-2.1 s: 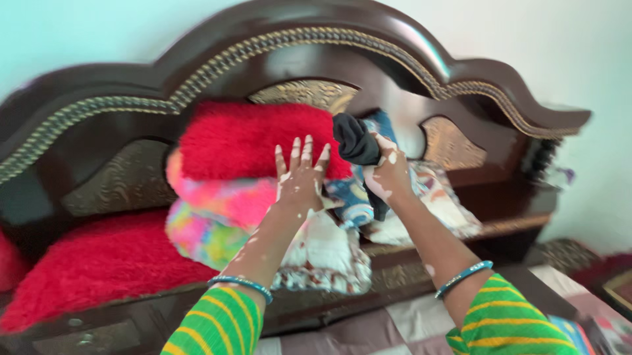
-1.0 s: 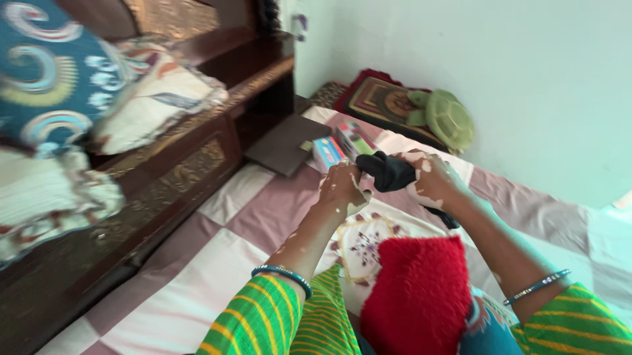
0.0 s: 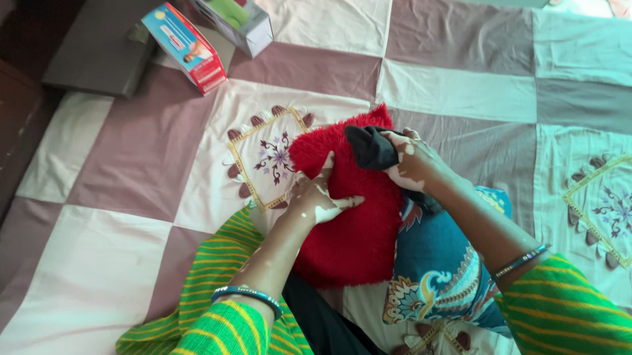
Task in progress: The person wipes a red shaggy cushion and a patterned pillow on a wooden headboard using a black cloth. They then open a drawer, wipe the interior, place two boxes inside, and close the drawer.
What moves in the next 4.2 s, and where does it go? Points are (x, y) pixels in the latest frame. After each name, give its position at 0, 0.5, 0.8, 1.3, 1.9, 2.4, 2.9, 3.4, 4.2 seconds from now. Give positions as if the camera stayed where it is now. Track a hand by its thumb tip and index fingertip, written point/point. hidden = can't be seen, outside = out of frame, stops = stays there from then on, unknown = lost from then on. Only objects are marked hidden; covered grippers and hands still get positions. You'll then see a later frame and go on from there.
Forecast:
black cloth: (371, 148) (366, 152) (340, 165) (35, 127) hidden hidden hidden hidden hidden
red shaggy cushion: (346, 202) (349, 211) (325, 227) outside hidden hidden hidden hidden hidden
left hand: (364, 204)/(328, 150) (356, 222)/(321, 163) (332, 237)/(291, 181) (47, 222)/outside unknown
right hand: (388, 162)/(374, 132) (367, 181)/(376, 138) (335, 191)/(340, 148) (34, 168)/(10, 88) unknown

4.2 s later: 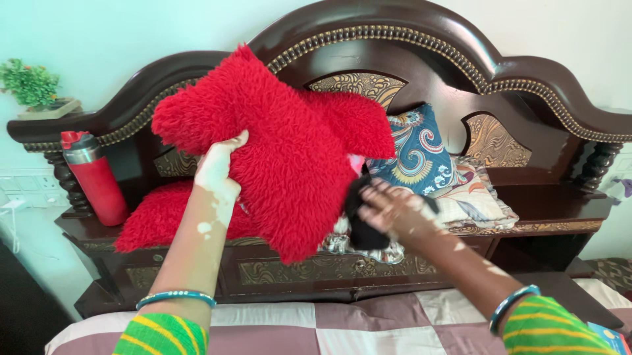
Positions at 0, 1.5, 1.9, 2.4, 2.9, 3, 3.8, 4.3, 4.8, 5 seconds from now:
black cloth: (364, 215) (387, 161) (397, 111) (361, 117) (349, 155) (355, 140) (462, 113) (421, 107) (346, 159) (345, 161)
red shaggy cushion: (269, 153) (289, 188) (320, 185) (333, 192) (313, 186) (312, 183) (422, 155) (430, 138) (396, 173) (392, 173)
left hand: (244, 135)/(240, 122) (273, 158)/(272, 142) (283, 142)/(294, 135) (333, 138)/(305, 140) (286, 128)/(289, 128) (275, 128)/(288, 126) (365, 151)/(367, 146) (380, 143)/(378, 128) (318, 174)/(323, 177) (310, 178)/(324, 175)
right hand: (391, 220)/(358, 210) (412, 177)/(391, 144) (366, 135)/(355, 133) (347, 143)/(345, 136) (381, 174)/(352, 137) (378, 166)/(364, 121) (462, 132)/(455, 117) (426, 113)/(420, 89) (364, 166)/(341, 141) (363, 174)/(341, 146)

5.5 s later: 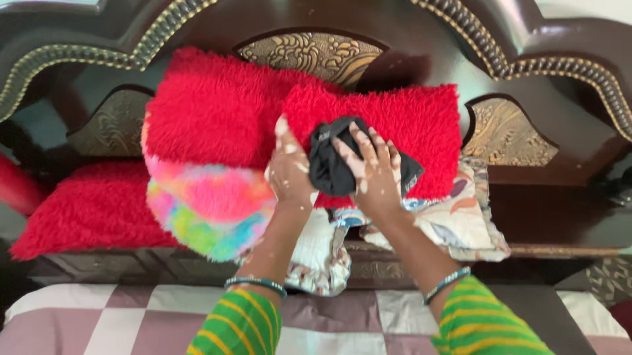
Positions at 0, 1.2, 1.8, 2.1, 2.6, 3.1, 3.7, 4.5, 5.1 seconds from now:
black cloth: (336, 160) (402, 142) (476, 136) (613, 141) outside outside (592, 216) (589, 243) (574, 236)
red shaggy cushion: (375, 143) (366, 171) (372, 163) (472, 182) outside outside outside outside outside
left hand: (303, 150)/(275, 124) (321, 202)/(315, 131) (335, 172)/(297, 138) (410, 170)/(387, 125) (582, 213)/(561, 167) (592, 186)/(544, 165) (547, 230)/(549, 210) (588, 286)/(571, 234) (570, 277)/(559, 228)
right hand: (355, 172)/(333, 136) (425, 158)/(409, 127) (446, 161)/(445, 151) (556, 169)/(562, 151) outside outside (618, 234)/(607, 204) (627, 248)/(597, 224) (591, 234)/(577, 213)

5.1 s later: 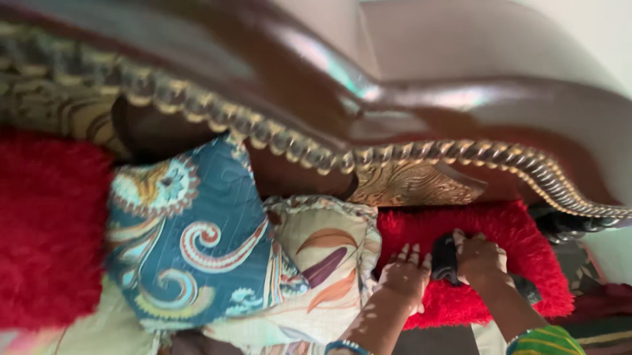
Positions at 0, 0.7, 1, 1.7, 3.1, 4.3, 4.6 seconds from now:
black cloth: (446, 258) (450, 194) (379, 259) outside hidden hidden outside
left hand: (419, 314)/(427, 253) (352, 312)/(357, 294) outside outside outside outside outside/(109, 312)
right hand: (463, 259)/(457, 231) (455, 221)/(472, 173) (325, 275)/(337, 246) outside unknown

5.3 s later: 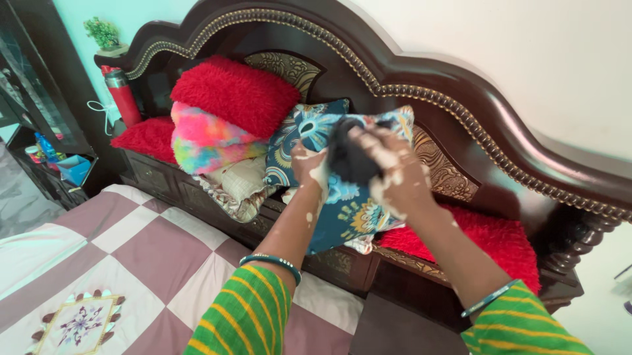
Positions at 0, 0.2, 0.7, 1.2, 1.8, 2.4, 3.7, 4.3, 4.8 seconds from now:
black cloth: (351, 153) (349, 175) (361, 141) (315, 188) (303, 114) (234, 145) (263, 162) (219, 201) (218, 140)
blue paisley patterned pillow: (351, 182) (327, 169) (277, 179) (216, 174) (230, 188) (229, 191) (144, 197) (125, 183) (163, 214)
left hand: (337, 137)/(306, 135) (314, 125)/(295, 121) (238, 133)/(225, 146) (162, 132)/(155, 140) (179, 146)/(166, 157) (213, 132)/(217, 148) (93, 165)/(110, 162) (68, 169)/(84, 163) (109, 170)/(130, 177)
right hand: (379, 172)/(352, 134) (379, 192)/(341, 162) (385, 174)/(369, 127) (344, 199)/(309, 175) (268, 157)/(274, 138) (227, 170)/(229, 140) (286, 175)/(264, 139) (243, 202)/(206, 178) (249, 152)/(217, 119)

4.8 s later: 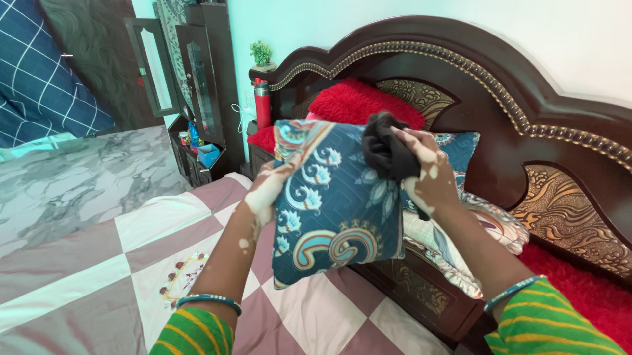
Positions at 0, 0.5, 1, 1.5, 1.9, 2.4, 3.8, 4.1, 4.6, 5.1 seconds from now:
black cloth: (388, 148) (410, 151) (340, 154) (384, 196) (433, 154) (446, 129) (579, 225) (600, 254) (591, 246) (573, 243)
blue paisley patterned pillow: (338, 197) (329, 174) (323, 159) (306, 158) (313, 150) (355, 163) (494, 230) (524, 252) (531, 252) (540, 253)
left hand: (297, 156)/(303, 164) (285, 142)/(294, 147) (288, 131)/(284, 143) (249, 140)/(264, 143) (251, 127)/(269, 131) (297, 128)/(314, 134) (479, 198)/(449, 183) (513, 232)/(480, 205) (507, 244)/(484, 202) (508, 278)/(511, 240)
right hand: (409, 163)/(395, 131) (403, 168)/(408, 155) (340, 182)/(340, 141) (412, 207)/(380, 181) (452, 174)/(444, 141) (434, 154)/(427, 152) (553, 219)/(559, 221) (579, 256)/(608, 258) (588, 269)/(600, 237) (583, 273)/(585, 236)

